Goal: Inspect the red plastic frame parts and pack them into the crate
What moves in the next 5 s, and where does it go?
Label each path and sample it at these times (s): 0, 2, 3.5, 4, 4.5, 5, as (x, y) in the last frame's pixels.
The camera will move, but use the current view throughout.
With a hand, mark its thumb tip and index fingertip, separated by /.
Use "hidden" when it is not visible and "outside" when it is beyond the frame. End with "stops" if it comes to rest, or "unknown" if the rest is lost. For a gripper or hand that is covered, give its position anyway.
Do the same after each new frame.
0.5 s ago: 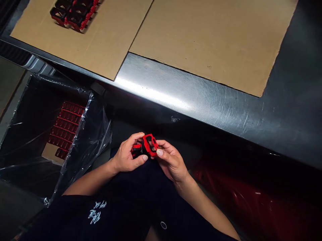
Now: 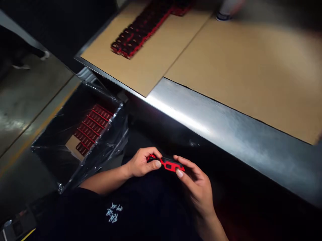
red and black plastic frame: (152, 158) hidden (167, 166) (167, 166) (169, 172) (170, 172)
left hand: (162, 165)/(161, 160) (74, 136)/(74, 138) (165, 180)/(171, 154) (164, 179)/(172, 155) (165, 182)/(175, 160) (164, 182)/(175, 159)
right hand: (176, 169)/(178, 160) (148, 154)/(151, 151) (163, 177)/(166, 169) (168, 177)/(167, 169) (185, 160)/(174, 171) (187, 164)/(173, 175)

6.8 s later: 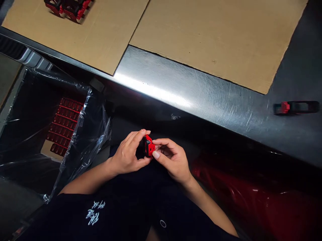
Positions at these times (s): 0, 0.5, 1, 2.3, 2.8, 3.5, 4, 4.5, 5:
red and black plastic frame: (149, 147) (149, 148) (151, 152) (149, 158) (149, 161) (149, 164) (148, 164) (148, 160) (147, 157)
left hand: (149, 153)/(147, 130) (149, 154)/(141, 144) (157, 174)/(138, 131) (153, 166)/(153, 144) (154, 171)/(156, 146) (152, 170)/(158, 150) (152, 171)/(158, 150) (152, 174)/(155, 144) (151, 172)/(152, 141)
right hand: (152, 152)/(152, 143) (150, 155)/(151, 149) (157, 149)/(153, 144) (151, 154)/(148, 160) (154, 157)/(154, 170) (154, 161)/(156, 173) (153, 161)/(155, 173) (156, 156)/(148, 160) (160, 146)/(161, 155)

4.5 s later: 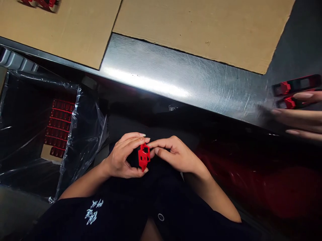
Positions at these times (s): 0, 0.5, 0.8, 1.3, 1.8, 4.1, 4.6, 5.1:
red and black plastic frame: (144, 156) (143, 153) (142, 153) (141, 150) (141, 146) hidden hidden hidden
red and black plastic frame: (294, 102) (294, 102) (294, 102) (294, 102) (294, 102) (294, 102) (294, 102) (282, 33)
red and black plastic frame: (296, 85) (296, 85) (296, 85) (296, 85) (296, 85) (296, 85) (296, 85) (258, 34)
left hand: (149, 169)/(149, 140) (148, 167)/(146, 137) (148, 168)/(145, 138) (147, 167)/(142, 134) (146, 165)/(141, 132) (53, 148)/(50, 149) unknown
right hand: (152, 151)/(145, 155) (155, 140)/(157, 149) (154, 135)/(156, 148) (149, 154)/(145, 158) (145, 158)/(140, 154) (121, 134)/(124, 133) (180, 103)/(192, 92) (235, 45)/(285, 34)

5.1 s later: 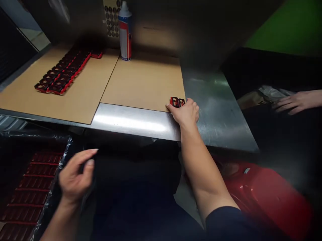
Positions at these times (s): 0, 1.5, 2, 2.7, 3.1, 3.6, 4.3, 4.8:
red and black plastic frame: (181, 103) (134, 173) (134, 174) (132, 173) (133, 176) (131, 171) (129, 174) (130, 178)
red and black plastic frame: (174, 102) (123, 188) (121, 183) (121, 183) (122, 184) (117, 181) (121, 182) (120, 184)
left hand: (90, 161)/(90, 155) (129, 173)/(130, 170) (134, 185)/(130, 171) (133, 184)/(129, 168) (131, 185)/(132, 169) (129, 182)/(125, 159) (135, 189)/(125, 158) (135, 188)/(125, 161)
right hand: (169, 105)/(187, 100) (130, 186)/(131, 158) (130, 188)/(131, 160) (135, 188)/(134, 160) (140, 175)/(136, 179) (134, 183)/(133, 181) (132, 183)/(130, 186) (139, 177)/(134, 171)

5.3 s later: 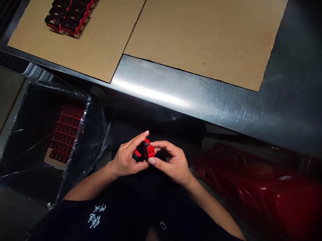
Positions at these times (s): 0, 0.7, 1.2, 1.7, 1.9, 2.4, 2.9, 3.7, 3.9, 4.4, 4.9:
red and black plastic frame: (148, 150) (148, 150) (150, 152) (150, 153) (153, 152) (151, 149) (152, 149) (155, 146) (149, 149) (151, 147) (148, 144)
red and black plastic frame: (137, 155) (138, 154) (139, 158) (138, 156) (141, 155) (141, 153) (140, 156) (137, 152) (136, 163) (137, 147) (142, 154)
left hand: (150, 158)/(147, 134) (148, 155)/(138, 140) (151, 163)/(141, 138) (153, 168)/(141, 133) (155, 166)/(144, 130) (153, 161)/(145, 129) (151, 161)/(151, 133) (148, 160)/(149, 135) (142, 151)/(155, 145) (145, 154)/(146, 137) (154, 154)/(145, 135)
right hand: (148, 159)/(150, 146) (150, 156)/(148, 146) (154, 154)/(147, 144) (154, 154)/(147, 151) (156, 153)/(149, 151) (155, 149)/(148, 146) (157, 153)/(150, 145) (150, 156)/(149, 144) (152, 158)/(144, 152) (150, 154)/(150, 149) (147, 148)/(150, 150)

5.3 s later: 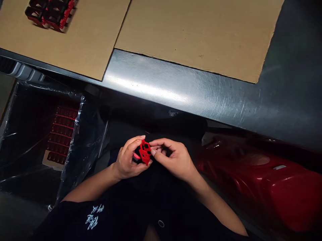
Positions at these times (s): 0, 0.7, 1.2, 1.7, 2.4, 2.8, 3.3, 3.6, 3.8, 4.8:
red and black plastic frame: (145, 152) (143, 153) (144, 152) (143, 148) (142, 147) (145, 147) (146, 153) (136, 153) (120, 156) hidden
red and black plastic frame: (136, 157) (135, 156) (134, 154) (134, 153) (134, 151) (134, 150) (129, 150) hidden hidden hidden
left hand: (152, 161)/(142, 139) (152, 167)/(141, 137) (151, 167)/(141, 135) (151, 166)/(139, 134) (150, 161)/(139, 132) (148, 167)/(141, 133) (141, 159)/(139, 149) (134, 160)/(137, 146) (123, 161)/(125, 151) (49, 156)/(45, 158)
right hand: (151, 149)/(148, 145) (148, 152)/(144, 149) (150, 152)/(145, 151) (148, 157)/(143, 150) (145, 159)/(146, 147) (147, 156)/(147, 146) (149, 154)/(147, 148) (139, 159)/(133, 150) (121, 162)/(113, 156) (114, 143)/(115, 141)

